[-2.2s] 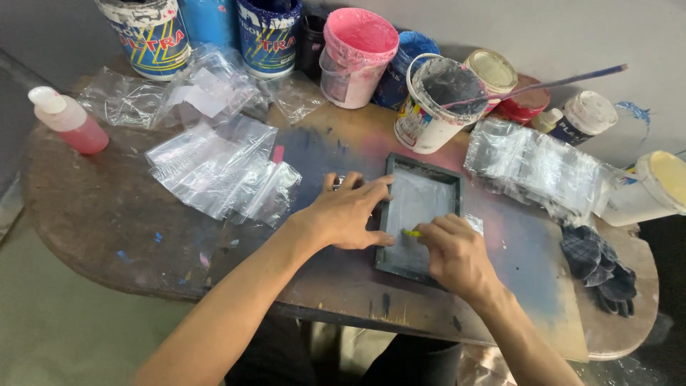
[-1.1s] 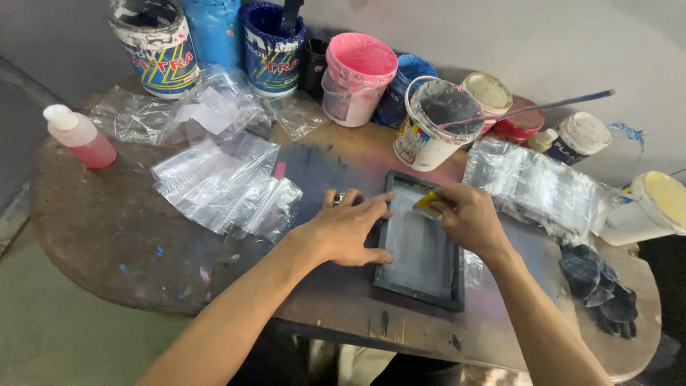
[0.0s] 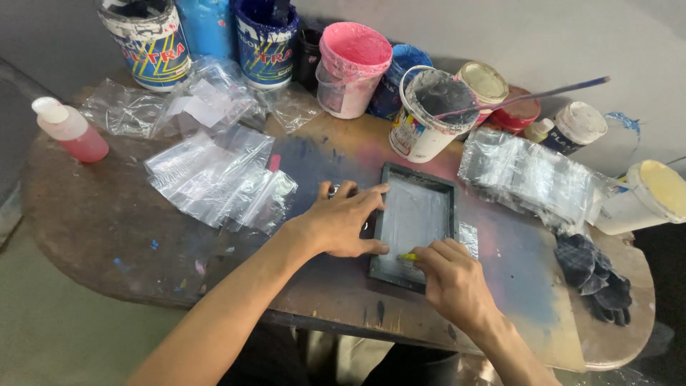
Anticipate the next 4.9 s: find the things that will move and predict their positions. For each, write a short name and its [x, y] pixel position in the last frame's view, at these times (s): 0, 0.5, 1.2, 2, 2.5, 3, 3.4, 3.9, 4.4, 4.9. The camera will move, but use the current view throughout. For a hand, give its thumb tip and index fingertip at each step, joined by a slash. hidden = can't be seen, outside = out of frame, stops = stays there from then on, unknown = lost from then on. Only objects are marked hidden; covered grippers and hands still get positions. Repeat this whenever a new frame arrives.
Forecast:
yellow squeegee: [408, 257] [417, 185] [409, 254] [419, 187] [411, 231] [409, 259] [408, 265] [452, 241] [452, 244] [456, 246]
left hand: [388, 250]/[381, 206] [387, 246]/[376, 211] [387, 247]/[377, 210] [386, 246]/[378, 212] [387, 247]/[377, 211] [390, 250]/[385, 198] [389, 250]/[385, 196] [386, 252]/[383, 204] [386, 247]/[381, 212] [384, 210]/[375, 218]
right hand: [421, 258]/[413, 257] [422, 187]/[421, 184] [417, 254]/[413, 258] [423, 188]/[422, 182] [420, 229]/[412, 233] [420, 261]/[413, 261] [423, 265]/[413, 266] [461, 242]/[459, 238] [459, 236]/[470, 227] [494, 255]/[490, 238]

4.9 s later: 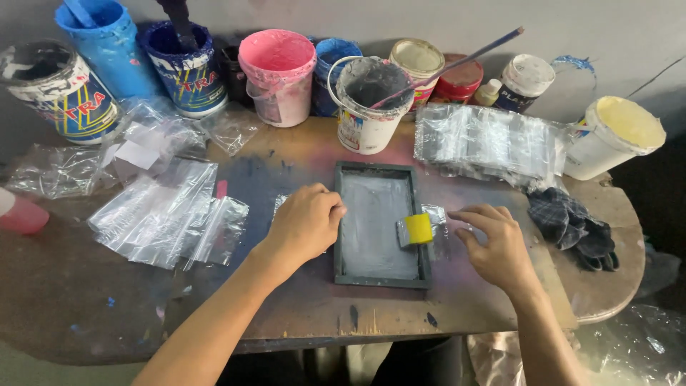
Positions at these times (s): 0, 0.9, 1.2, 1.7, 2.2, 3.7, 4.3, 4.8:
small dark screen printing frame: [379, 224] [379, 225] [380, 225] [381, 224] [380, 223] [330, 219] stops
left hand: [339, 210]/[332, 221] [344, 204]/[329, 207] [343, 203]/[329, 207] [343, 202]/[330, 207] [341, 202]/[330, 208] [292, 191]/[280, 196] stops
right hand: [459, 231]/[452, 214] [442, 239]/[440, 226] stops

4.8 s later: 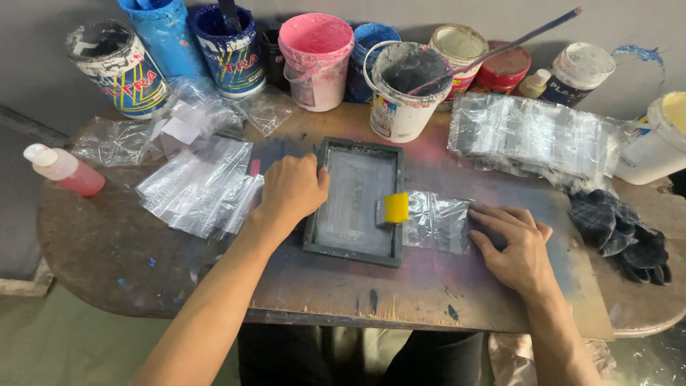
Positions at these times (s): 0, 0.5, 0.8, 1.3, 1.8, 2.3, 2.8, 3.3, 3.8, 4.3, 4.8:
yellow squeegee: [393, 209] [393, 209] [393, 209] [393, 209] [393, 209] [393, 209] [393, 209] [393, 209] [390, 184] [360, 170] [359, 173]
left hand: [322, 170]/[308, 180] [321, 171]/[306, 178] [299, 196]/[301, 182] [294, 199]/[305, 178] [292, 198]/[307, 173] [292, 199]/[316, 160] [296, 199]/[317, 171] [310, 200]/[319, 178] stops
right hand: [472, 233]/[470, 213] [472, 233]/[470, 214] [473, 234]/[468, 216] [470, 235]/[469, 215] [471, 236]/[470, 214] [471, 237]/[469, 213] [470, 237]/[469, 214] [409, 202]/[424, 204] [389, 177]/[400, 180] [357, 172]/[365, 166] [369, 175]/[364, 175]

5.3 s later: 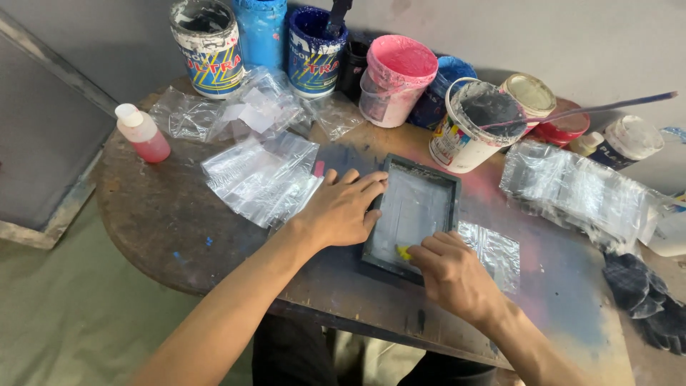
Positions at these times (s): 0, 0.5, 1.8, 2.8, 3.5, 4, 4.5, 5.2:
yellow squeegee: [404, 252] [418, 189] [425, 200] [405, 250] [406, 175] [397, 222] [425, 206] [417, 210]
right hand: [421, 255]/[416, 260] [427, 193]/[426, 182] [432, 203]/[432, 194] [424, 252]/[413, 256] [409, 175]/[408, 170] [401, 219]/[398, 225] [433, 209]/[432, 204] [427, 211]/[423, 211]

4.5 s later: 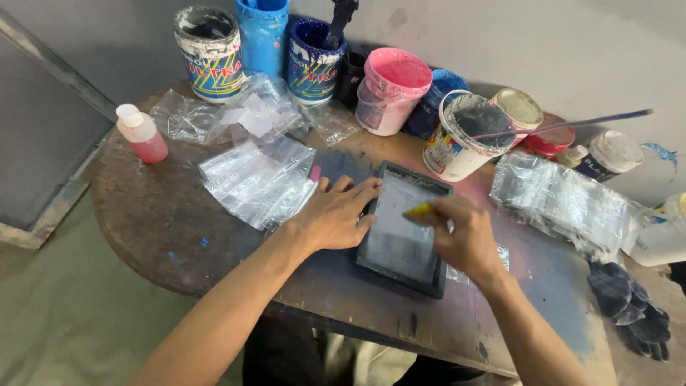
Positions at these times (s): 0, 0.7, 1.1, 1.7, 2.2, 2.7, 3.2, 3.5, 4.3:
yellow squeegee: [418, 211] [410, 215] [404, 256] [407, 185] [395, 240] [419, 205] [410, 190] [400, 229] [413, 184]
right hand: [426, 214]/[425, 209] [420, 217]/[416, 216] [416, 260]/[408, 258] [413, 188]/[411, 183] [400, 239]/[397, 244] [427, 206]/[427, 202] [414, 193]/[414, 190] [407, 230]/[403, 232] [417, 187]/[417, 179]

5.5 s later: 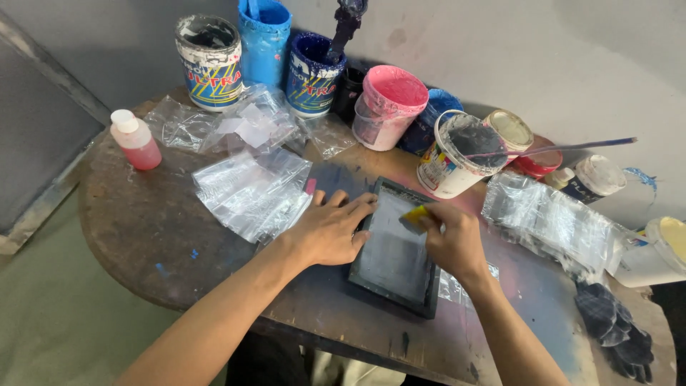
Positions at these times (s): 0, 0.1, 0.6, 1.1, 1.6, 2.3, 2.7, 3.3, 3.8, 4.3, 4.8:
yellow squeegee: [415, 217] [412, 202] [398, 222] [397, 257] [398, 192] [389, 263] [416, 230] [403, 222] [396, 264] [445, 250] [437, 259]
right hand: [420, 216]/[421, 209] [418, 201]/[417, 194] [402, 223]/[401, 221] [407, 261]/[401, 258] [403, 195]/[401, 190] [406, 265]/[396, 268] [422, 231]/[423, 222] [409, 225]/[408, 220] [411, 269]/[399, 267] [448, 251]/[451, 245] [438, 256]/[447, 244]

